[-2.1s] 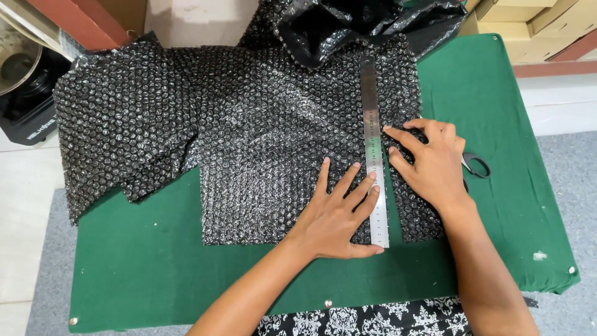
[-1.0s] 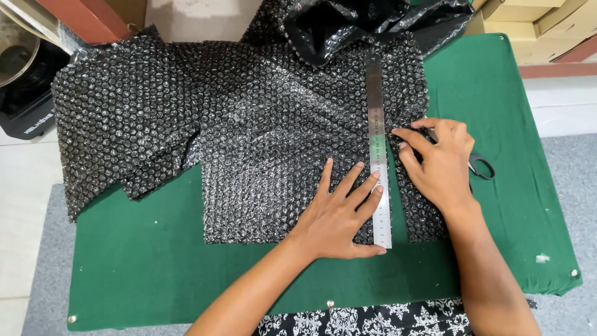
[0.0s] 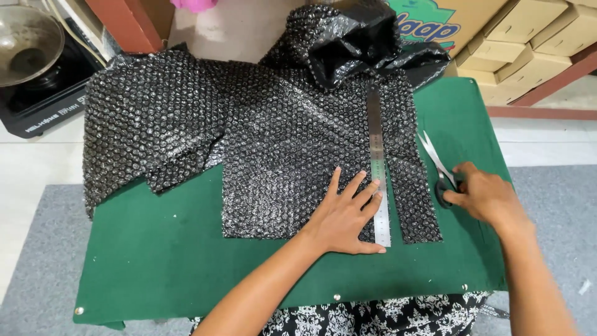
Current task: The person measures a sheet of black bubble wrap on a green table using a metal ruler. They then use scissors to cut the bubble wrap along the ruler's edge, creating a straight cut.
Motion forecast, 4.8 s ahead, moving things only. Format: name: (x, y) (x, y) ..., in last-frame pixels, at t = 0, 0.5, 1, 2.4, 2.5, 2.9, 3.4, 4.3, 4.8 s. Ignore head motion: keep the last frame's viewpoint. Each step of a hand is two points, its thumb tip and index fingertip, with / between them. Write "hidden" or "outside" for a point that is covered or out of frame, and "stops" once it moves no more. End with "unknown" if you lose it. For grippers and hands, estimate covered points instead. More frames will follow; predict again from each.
metal ruler: (378, 163) (378, 163) (378, 163) (378, 163) (378, 163) (378, 163) (363, 158) (365, 149) (361, 148)
black-handled scissors: (440, 169) (435, 184) (406, 190) (393, 171) (392, 171) (389, 174) (397, 179) (396, 169) (391, 167)
left hand: (384, 253)/(382, 194) (383, 254)/(381, 193) (383, 253)/(382, 193) (384, 250)/(378, 199) (384, 250)/(378, 199) (383, 249)/(377, 197) (357, 239)/(354, 187) (386, 212)/(383, 216) (377, 207)/(379, 212)
right hand: (445, 195)/(457, 172) (442, 212)/(421, 193) (424, 203)/(396, 206) (396, 173)/(390, 195) (394, 175)/(390, 198) (386, 183)/(389, 203) (398, 181)/(392, 196) (401, 173)/(390, 192) (394, 170)/(397, 193)

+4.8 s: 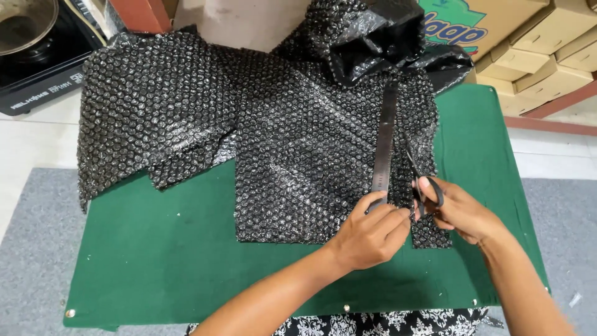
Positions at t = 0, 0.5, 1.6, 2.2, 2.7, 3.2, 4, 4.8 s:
metal ruler: (383, 152) (384, 152) (385, 151) (384, 152) (384, 150) (386, 151) (380, 166) (380, 166)
black-handled scissors: (416, 175) (417, 171) (415, 169) (414, 168) (413, 168) (434, 181) (464, 182) (465, 183)
left hand: (404, 218)/(404, 223) (413, 224)/(408, 229) (416, 225)/(407, 231) (417, 227)/(408, 230) (415, 226)/(407, 231) (419, 227)/(406, 231) (367, 215)/(366, 175) (361, 237)/(365, 178)
right hand: (418, 178)/(416, 201) (411, 173)/(415, 198) (410, 171)/(412, 196) (409, 171)/(414, 194) (407, 171)/(413, 193) (439, 199)/(419, 200) (455, 202)/(474, 205) (393, 183)/(387, 162)

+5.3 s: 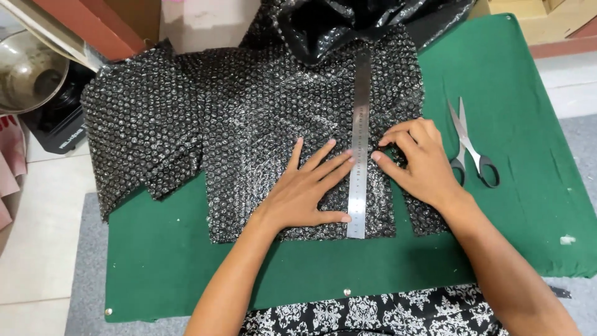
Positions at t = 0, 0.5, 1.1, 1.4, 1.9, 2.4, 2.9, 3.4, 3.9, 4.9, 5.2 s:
metal ruler: (360, 140) (359, 141) (369, 143) (370, 143) (369, 141) (372, 143) stops
left hand: (354, 221)/(358, 161) (349, 227)/(346, 162) (351, 229)/(348, 163) (350, 228)/(348, 162) (356, 225)/(349, 162) (385, 211)/(371, 143) (382, 214)/(361, 148) (381, 216)/(364, 156) (383, 218)/(374, 153) (386, 212)/(366, 148) (360, 187)/(361, 148)
right hand: (377, 154)/(383, 145) (347, 179)/(366, 153) (365, 182)/(373, 150) (378, 174)/(376, 150) (380, 152)/(390, 161) (390, 148)/(387, 131) (387, 144)/(384, 129) (389, 146)/(387, 129) (388, 145)/(388, 128) (395, 138)/(391, 126) (367, 167)/(373, 129)

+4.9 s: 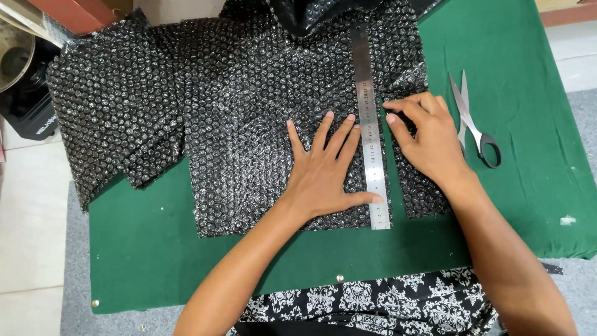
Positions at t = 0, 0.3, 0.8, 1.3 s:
left hand: (381, 197)/(360, 129) (354, 171)/(355, 129) stops
right hand: (391, 118)/(387, 104) (361, 150)/(368, 108) stops

